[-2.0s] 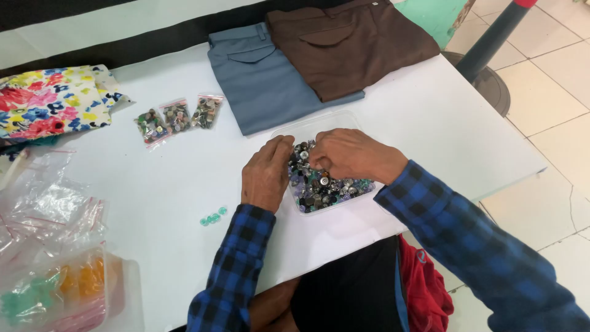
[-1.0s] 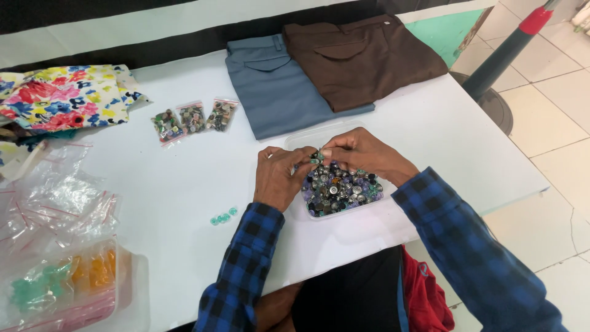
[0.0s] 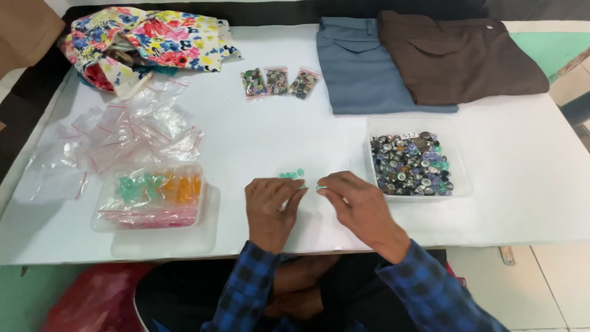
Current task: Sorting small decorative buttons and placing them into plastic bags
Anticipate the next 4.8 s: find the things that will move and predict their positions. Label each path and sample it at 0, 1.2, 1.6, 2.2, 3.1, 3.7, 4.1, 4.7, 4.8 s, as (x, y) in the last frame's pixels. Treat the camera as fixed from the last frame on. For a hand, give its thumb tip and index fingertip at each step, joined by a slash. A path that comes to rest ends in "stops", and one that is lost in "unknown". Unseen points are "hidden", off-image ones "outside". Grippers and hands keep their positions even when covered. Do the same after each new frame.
left hand: (304, 189)/(304, 184) (286, 194)/(287, 175) (282, 198)/(285, 172) (284, 194)/(279, 164) (288, 198)/(283, 167) (380, 170)/(382, 168) (379, 163)/(383, 164) (385, 157)/(387, 144) (354, 158)/(354, 138)
right hand: (321, 189)/(317, 183) (294, 193)/(291, 174) (300, 197)/(294, 171) (301, 194)/(294, 169) (299, 192)/(296, 168) (408, 172)/(401, 174) (412, 163)/(401, 166) (403, 146)/(395, 132) (374, 156)/(369, 147)

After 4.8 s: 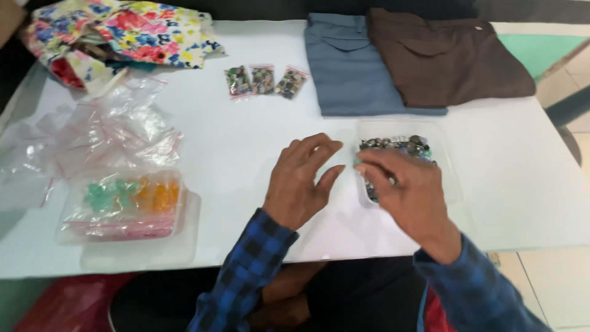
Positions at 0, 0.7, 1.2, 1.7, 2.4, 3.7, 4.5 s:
small clear zip bag with red seal: hidden hidden hidden hidden (153, 112) (250, 169) (252, 176)
left hand: (341, 166)/(341, 145) (269, 205)/(269, 190) (227, 183)/(220, 165) (219, 184)/(213, 174) (218, 177)/(215, 171) (262, 174)/(239, 167) (257, 177)/(252, 175)
right hand: (362, 163)/(357, 154) (275, 199)/(279, 196) (256, 189)/(252, 179) (150, 134)/(137, 115) (171, 116)/(166, 115) (275, 168)/(273, 165) (280, 193)/(261, 189)

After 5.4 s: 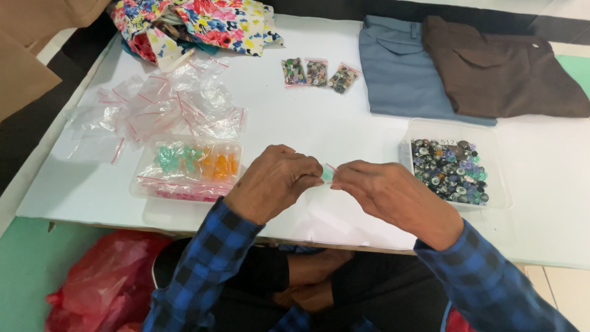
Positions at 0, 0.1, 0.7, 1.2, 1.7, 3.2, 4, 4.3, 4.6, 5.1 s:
small clear zip bag with red seal: (324, 175) (323, 172) (304, 177) (303, 176) (300, 179) (294, 173) (293, 173) (297, 176) (287, 171) (288, 171)
bunch of translucent teal buttons: (327, 175) (327, 175) (324, 177) (327, 175) (324, 177) (321, 177) (289, 185) (295, 187) (282, 183) (284, 183)
left hand: (319, 179)/(319, 180) (315, 171)/(317, 173) (301, 176)/(300, 175) (304, 175)/(300, 176) (300, 176)/(295, 172) (291, 170)/(290, 165) (288, 172)/(288, 165) (296, 174)/(294, 162) (282, 170)/(280, 157) (283, 171)/(285, 152)
right hand: (335, 184)/(332, 187) (334, 177)/(325, 179) (336, 177)/(331, 171) (342, 167)/(337, 160) (340, 160)/(331, 155) (329, 181)/(324, 169) (328, 164)/(323, 156) (312, 165)/(303, 153) (319, 176)/(315, 165) (317, 163)/(312, 156)

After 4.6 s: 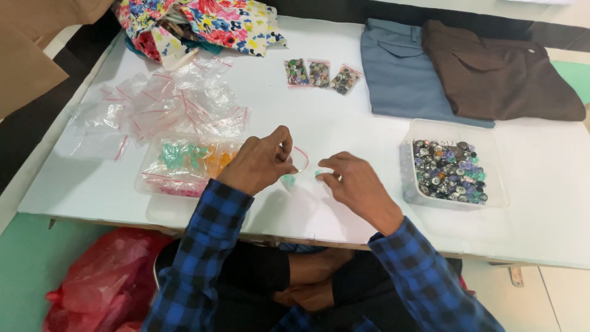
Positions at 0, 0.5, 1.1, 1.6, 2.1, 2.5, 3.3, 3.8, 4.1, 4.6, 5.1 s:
small clear zip bag with red seal: (292, 169) (294, 169) (308, 157) (307, 159) (310, 149) (310, 146) (312, 137) (296, 155) (220, 166) (215, 166) (214, 170)
bunch of translucent teal buttons: (288, 181) (289, 181) (304, 173) (308, 170) (309, 164) (309, 155) (308, 148) (297, 151) (223, 156) (212, 155) hidden
left hand: (288, 168)/(286, 155) (289, 169)/(290, 151) (307, 160)/(302, 141) (313, 136)/(309, 134) (318, 157)/(307, 134) (314, 162)/(305, 132) (293, 127)/(289, 122) (252, 175)/(251, 177) (195, 192)/(171, 184) (193, 177)/(164, 160) (200, 181)/(177, 160)
right hand: (324, 174)/(319, 164) (323, 161)/(318, 154) (304, 170)/(318, 126) (322, 147)/(318, 124) (321, 133)/(320, 129) (322, 133)/(321, 129) (310, 148)/(311, 142) (301, 144)/(300, 132) (215, 151)/(214, 145) (215, 175)/(202, 160) (216, 179)/(205, 158)

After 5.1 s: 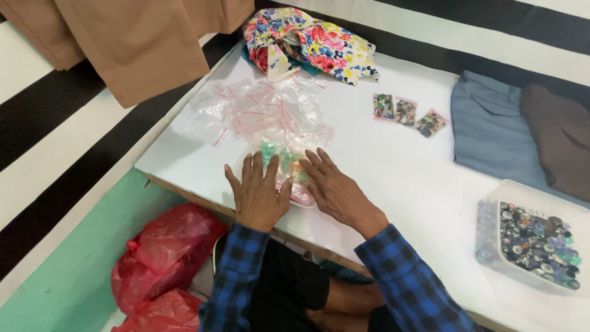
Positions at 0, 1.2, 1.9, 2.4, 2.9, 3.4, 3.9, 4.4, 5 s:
small clear zip bag with red seal: (295, 175) (308, 180) stops
few translucent teal buttons: hidden hidden hidden hidden hidden hidden hidden (558, 229) (433, 212)
left hand: (289, 182)/(274, 158) (367, 189)/(372, 183) (515, 222)/(531, 216) (543, 231)/(550, 208) (529, 228)/(537, 224) (529, 229)/(537, 227) (527, 229)/(538, 223) (546, 234)/(547, 227) (428, 213)/(429, 207)
right hand: (306, 184)/(299, 163) (389, 187)/(387, 177) (550, 238)/(551, 240) (577, 230)/(567, 220) outside/(589, 263) outside (547, 236)/(553, 242) (569, 234)/(566, 226) (452, 218)/(444, 214)

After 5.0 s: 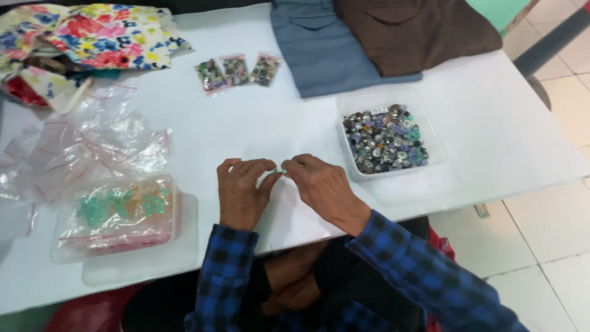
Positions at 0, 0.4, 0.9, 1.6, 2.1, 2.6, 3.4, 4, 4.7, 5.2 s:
few translucent teal buttons: (279, 171) (265, 175) (270, 172) (282, 169) stops
left hand: (278, 173)/(273, 168) (267, 180)/(263, 171) (266, 178)/(263, 168) (313, 156)/(314, 142) (349, 135)/(364, 125) (362, 134)/(369, 126) (379, 144)/(379, 140) (393, 128)/(397, 120) (394, 139)/(390, 139) (401, 111)/(403, 102)
right hand: (291, 170)/(285, 170) (276, 175)/(268, 170) (276, 174)/(272, 162) (403, 133)/(409, 147) (403, 120)/(393, 129) (397, 140)/(400, 142) (417, 130)/(409, 131) (414, 114)/(407, 108) (419, 116)/(418, 106) (431, 96)/(420, 97)

